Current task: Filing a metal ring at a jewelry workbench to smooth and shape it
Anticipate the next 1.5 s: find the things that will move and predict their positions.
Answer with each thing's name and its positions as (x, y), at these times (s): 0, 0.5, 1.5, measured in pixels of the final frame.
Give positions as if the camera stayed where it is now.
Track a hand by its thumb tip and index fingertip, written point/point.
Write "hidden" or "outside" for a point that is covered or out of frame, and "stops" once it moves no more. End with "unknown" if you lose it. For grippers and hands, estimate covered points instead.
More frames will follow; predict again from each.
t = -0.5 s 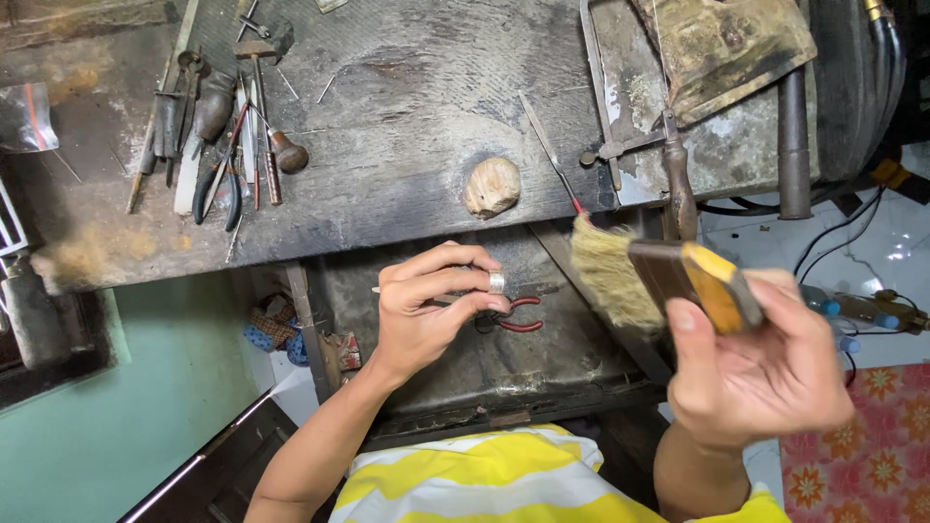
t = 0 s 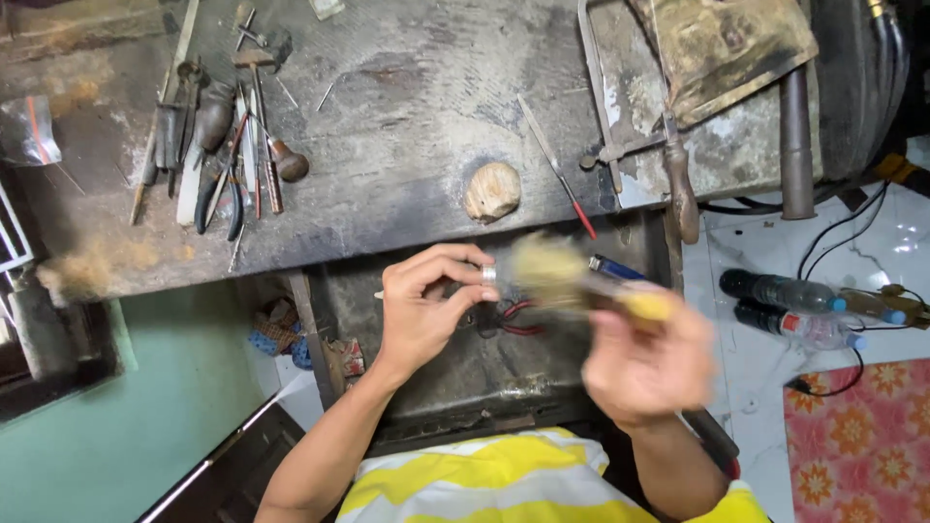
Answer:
silver metal ring: (488, 273) (469, 263) hidden
flat bristle brush with yellow handle: (593, 288) (596, 277) (505, 299)
left hand: (497, 283)/(487, 288) (482, 277)/(462, 243) (472, 282)/(486, 275)
right hand: (607, 312)/(642, 297) (605, 295)/(642, 278) (515, 310)/(535, 318)

